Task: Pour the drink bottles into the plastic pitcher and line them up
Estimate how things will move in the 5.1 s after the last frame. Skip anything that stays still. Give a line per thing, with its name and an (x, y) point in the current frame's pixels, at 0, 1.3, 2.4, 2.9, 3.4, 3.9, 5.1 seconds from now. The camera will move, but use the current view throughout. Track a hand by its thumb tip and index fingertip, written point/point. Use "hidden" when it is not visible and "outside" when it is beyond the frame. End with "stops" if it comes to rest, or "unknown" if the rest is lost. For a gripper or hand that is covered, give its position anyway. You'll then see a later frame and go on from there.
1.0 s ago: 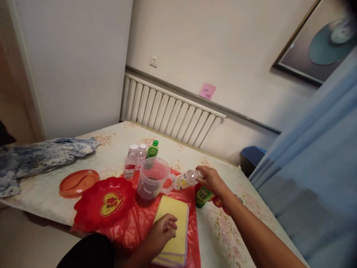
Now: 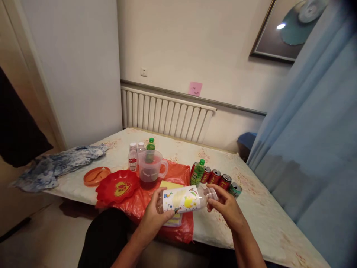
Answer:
clear tea bottle with white and yellow label: (184, 199) (186, 204) (188, 208) (187, 208) (187, 208) (188, 210) (189, 211)
white bottle cap: (214, 195) (214, 200) (214, 202) (213, 199) (212, 200) stops
left hand: (174, 210)/(167, 189) (172, 205)/(170, 192) (173, 202)/(174, 202) (173, 201)/(174, 203) (172, 200)/(174, 208) (172, 202)/(175, 211) (169, 201)/(176, 209)
right hand: (207, 199)/(206, 186) (209, 201)/(209, 190) (209, 200)/(208, 194) (209, 198)/(206, 197) stops

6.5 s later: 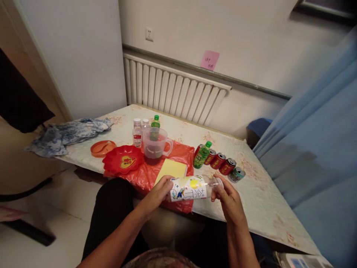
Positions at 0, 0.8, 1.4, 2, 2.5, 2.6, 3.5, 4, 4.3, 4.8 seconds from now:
clear tea bottle with white and yellow label: (191, 188) (192, 189) (191, 190) (190, 189) (189, 191) (189, 190) (182, 189) (179, 186) (175, 170) (173, 163)
white bottle cap: (219, 185) (219, 185) (218, 185) (218, 185) (216, 186) (216, 186) (201, 182) (209, 174) (206, 177) (196, 171)
left hand: (174, 181)/(176, 181) (175, 185)/(176, 181) (178, 194)/(177, 181) (176, 202)/(176, 179) (176, 205)/(179, 183) (176, 204)/(179, 182) (175, 201)/(179, 184) (173, 196)/(177, 180) (172, 178)/(174, 164) (172, 171)/(174, 159)
right hand: (217, 184)/(214, 175) (217, 185)/(214, 176) (216, 186)/(214, 176) (216, 185)/(214, 175) (214, 187)/(213, 177) (214, 187)/(212, 177) (198, 183)/(195, 176) (208, 175)/(208, 169) (208, 174)/(208, 173) (198, 168)/(199, 168)

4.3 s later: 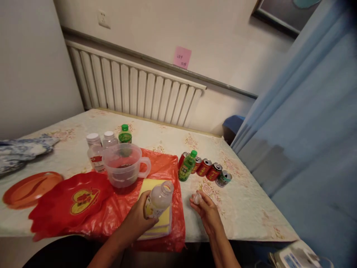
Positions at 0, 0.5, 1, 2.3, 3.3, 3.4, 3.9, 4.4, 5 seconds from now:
clear tea bottle with white and yellow label: (158, 202) (154, 189) (152, 190) (145, 197) (149, 190) stops
white bottle cap: (197, 199) (184, 190) hidden hidden hidden hidden hidden hidden hidden
clear plastic pitcher: (123, 167) (123, 167) (123, 167) (125, 165) (176, 165) (181, 173) (181, 185) (177, 181) (176, 180)
left hand: (155, 216)/(155, 192) (154, 201)/(154, 182) (149, 202)/(150, 181) (139, 216)/(146, 189) (143, 207)/(150, 185) stops
right hand: (199, 197)/(198, 192) (186, 187)/(186, 185) (163, 190)/(163, 185) (138, 156)/(143, 163) (193, 144)/(204, 155) (197, 149)/(210, 161) (191, 162)/(205, 170) (183, 160)/(199, 167) (183, 158)/(201, 163)

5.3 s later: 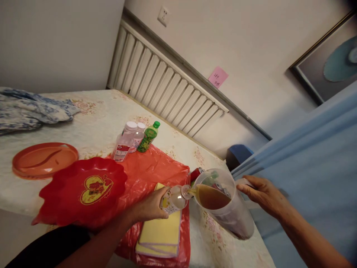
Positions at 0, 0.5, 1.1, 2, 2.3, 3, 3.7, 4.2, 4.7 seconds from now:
clear tea bottle with white and yellow label: (175, 199) (174, 199) (174, 199) (174, 200) (174, 199) (170, 208) (169, 210) (168, 197) (170, 194)
clear plastic pitcher: (224, 203) (224, 203) (224, 203) (222, 205) (216, 206) (189, 169) (152, 162) stops
left hand: (165, 217)/(174, 193) (165, 217)/(174, 195) (165, 217)/(173, 196) (165, 217)/(173, 195) (164, 217)/(173, 195) (159, 231)/(170, 203) (159, 233)/(168, 202) (161, 216)/(169, 188) (164, 211)/(171, 188)
right hand: (236, 184)/(250, 194) (236, 183)/(250, 194) (236, 184)/(250, 194) (234, 185)/(248, 195) (234, 187)/(243, 201) (210, 159)/(210, 171) (174, 156)/(174, 165) (182, 179)/(183, 173) (175, 209)/(171, 202)

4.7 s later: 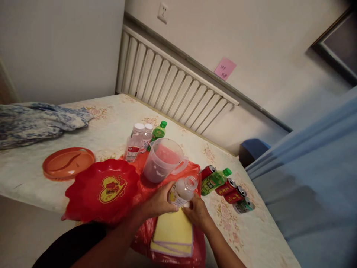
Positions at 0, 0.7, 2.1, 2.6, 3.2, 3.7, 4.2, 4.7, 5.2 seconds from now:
clear tea bottle with white and yellow label: (181, 192) (189, 194) (188, 195) (189, 197) (191, 209) (208, 228) (226, 242) (236, 251) (236, 250)
white bottle cap: hidden (204, 184) (201, 185) (203, 190) (199, 196) (217, 195) (234, 205) (241, 213) (245, 217)
left hand: (176, 209)/(181, 186) (182, 210)/(187, 189) (183, 211)/(188, 190) (187, 214)/(190, 192) (188, 226)/(189, 198) (206, 254)/(200, 214) outside/(219, 237) outside/(229, 248) outside/(230, 246)
right hand: (187, 207)/(183, 200) (202, 188)/(197, 179) (199, 185)/(200, 177) (187, 211)/(190, 196) (190, 222)/(192, 204) (215, 243)/(213, 209) outside/(227, 241) outside/(236, 252) outside/(235, 250)

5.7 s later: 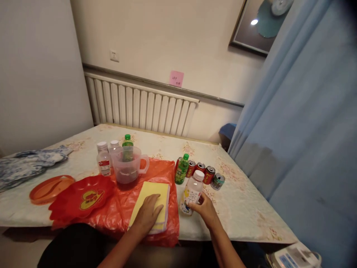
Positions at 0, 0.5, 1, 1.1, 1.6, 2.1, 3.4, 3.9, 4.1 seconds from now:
clear tea bottle with white and yellow label: (191, 194) (196, 180) (192, 176) stops
white bottle cap: (199, 175) (202, 168) (196, 167) (196, 165) stops
left hand: (160, 205)/(161, 196) (148, 203)/(150, 197) stops
right hand: (188, 203)/(191, 192) (192, 185)/(196, 178) (189, 181)/(193, 174) (189, 181)/(192, 174) (190, 185)/(193, 177) stops

